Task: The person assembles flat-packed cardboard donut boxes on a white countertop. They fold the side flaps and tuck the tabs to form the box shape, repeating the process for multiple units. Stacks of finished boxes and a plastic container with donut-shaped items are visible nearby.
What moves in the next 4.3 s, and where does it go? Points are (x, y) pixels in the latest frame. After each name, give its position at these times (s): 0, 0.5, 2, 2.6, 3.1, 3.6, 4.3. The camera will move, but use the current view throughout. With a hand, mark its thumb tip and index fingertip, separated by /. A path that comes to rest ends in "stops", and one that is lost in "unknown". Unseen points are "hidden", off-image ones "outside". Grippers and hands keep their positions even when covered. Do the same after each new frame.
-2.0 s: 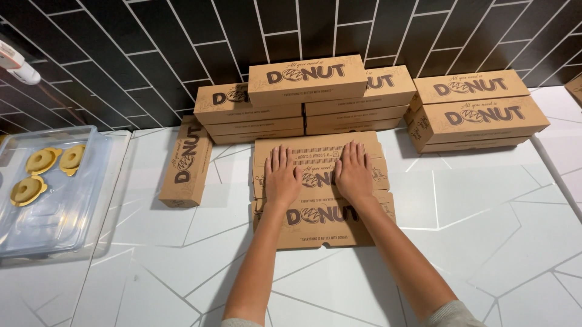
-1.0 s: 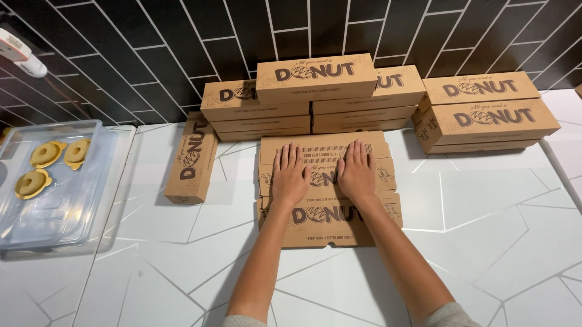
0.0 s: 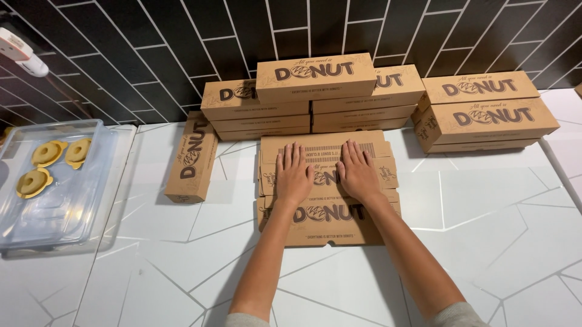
left hand: (312, 167)/(304, 148) (311, 167)/(299, 148) (308, 168)/(302, 150) (309, 168)/(302, 151) (308, 169)/(302, 150) (333, 171)/(332, 154) (302, 164)/(290, 147)
right hand: (338, 163)/(343, 146) (337, 162)/(343, 145) (333, 164)/(336, 147) (339, 163)/(343, 147) (326, 167)/(329, 151) (342, 161)/(350, 144) (342, 160)/(349, 144)

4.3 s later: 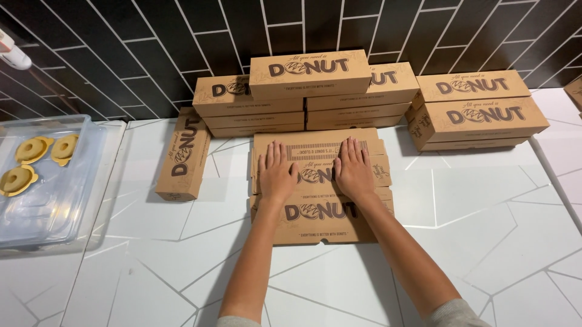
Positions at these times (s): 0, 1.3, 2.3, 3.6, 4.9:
right hand: (336, 159)/(343, 142) (306, 165)/(309, 148) (335, 159)/(341, 143) (306, 164)/(310, 148) (304, 168)/(308, 150)

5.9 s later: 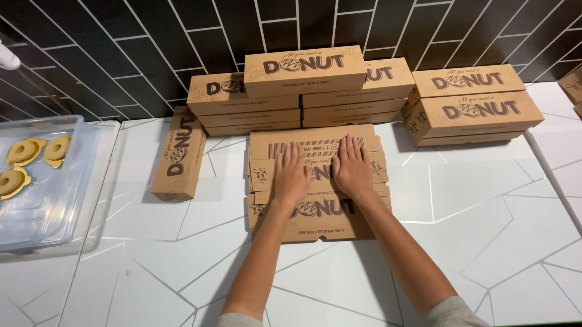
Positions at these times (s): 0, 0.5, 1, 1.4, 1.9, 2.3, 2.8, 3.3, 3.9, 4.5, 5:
left hand: (310, 165)/(302, 147) (297, 162)/(286, 144) (297, 164)/(290, 146) (322, 166)/(319, 148) (301, 162)/(299, 145) (302, 162)/(299, 144) (309, 163)/(304, 145) (293, 162)/(285, 145) (297, 165)/(289, 145) stops
right hand: (333, 157)/(342, 140) (335, 157)/(341, 140) (335, 158)/(341, 141) (334, 158)/(341, 141) (307, 162)/(306, 145) (306, 163)/(305, 146) (338, 157)/(343, 139) stops

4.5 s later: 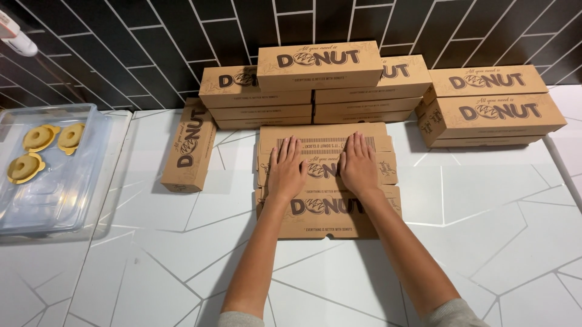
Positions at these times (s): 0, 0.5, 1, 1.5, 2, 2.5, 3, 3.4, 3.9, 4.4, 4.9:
left hand: (307, 162)/(300, 142) (307, 163)/(300, 143) (326, 163)/(325, 145) (333, 165)/(329, 146) (308, 158)/(303, 140) (308, 158)/(303, 140) (308, 158)/(303, 139) (307, 158)/(303, 140) (339, 161)/(336, 144) (344, 166)/(336, 147) (312, 158)/(298, 141)
right hand: (342, 153)/(349, 137) (345, 156)/(350, 138) (344, 156)/(350, 138) (342, 157)/(348, 139) (315, 158)/(317, 141) (343, 154)/(351, 138) (340, 153)/(349, 138) (339, 155)/(345, 138) (348, 154)/(354, 137) stops

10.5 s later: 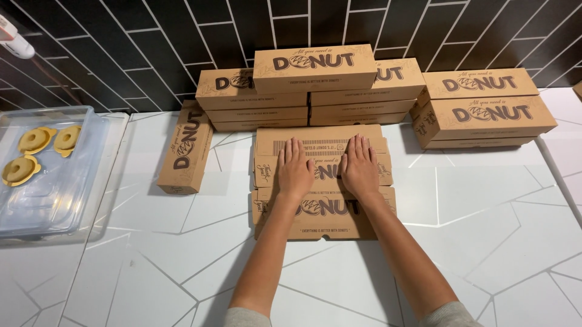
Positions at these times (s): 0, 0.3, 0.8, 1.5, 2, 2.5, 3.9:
left hand: (313, 160)/(302, 143) (325, 164)/(315, 145) (301, 161)/(293, 142) (300, 161)/(292, 142) (312, 161)/(302, 142) (319, 160)/(312, 145) (301, 161)/(293, 142)
right hand: (344, 155)/(351, 139) (344, 155)/(351, 139) (307, 164)/(309, 147) (317, 159)/(322, 142) (345, 155)/(351, 139) unknown

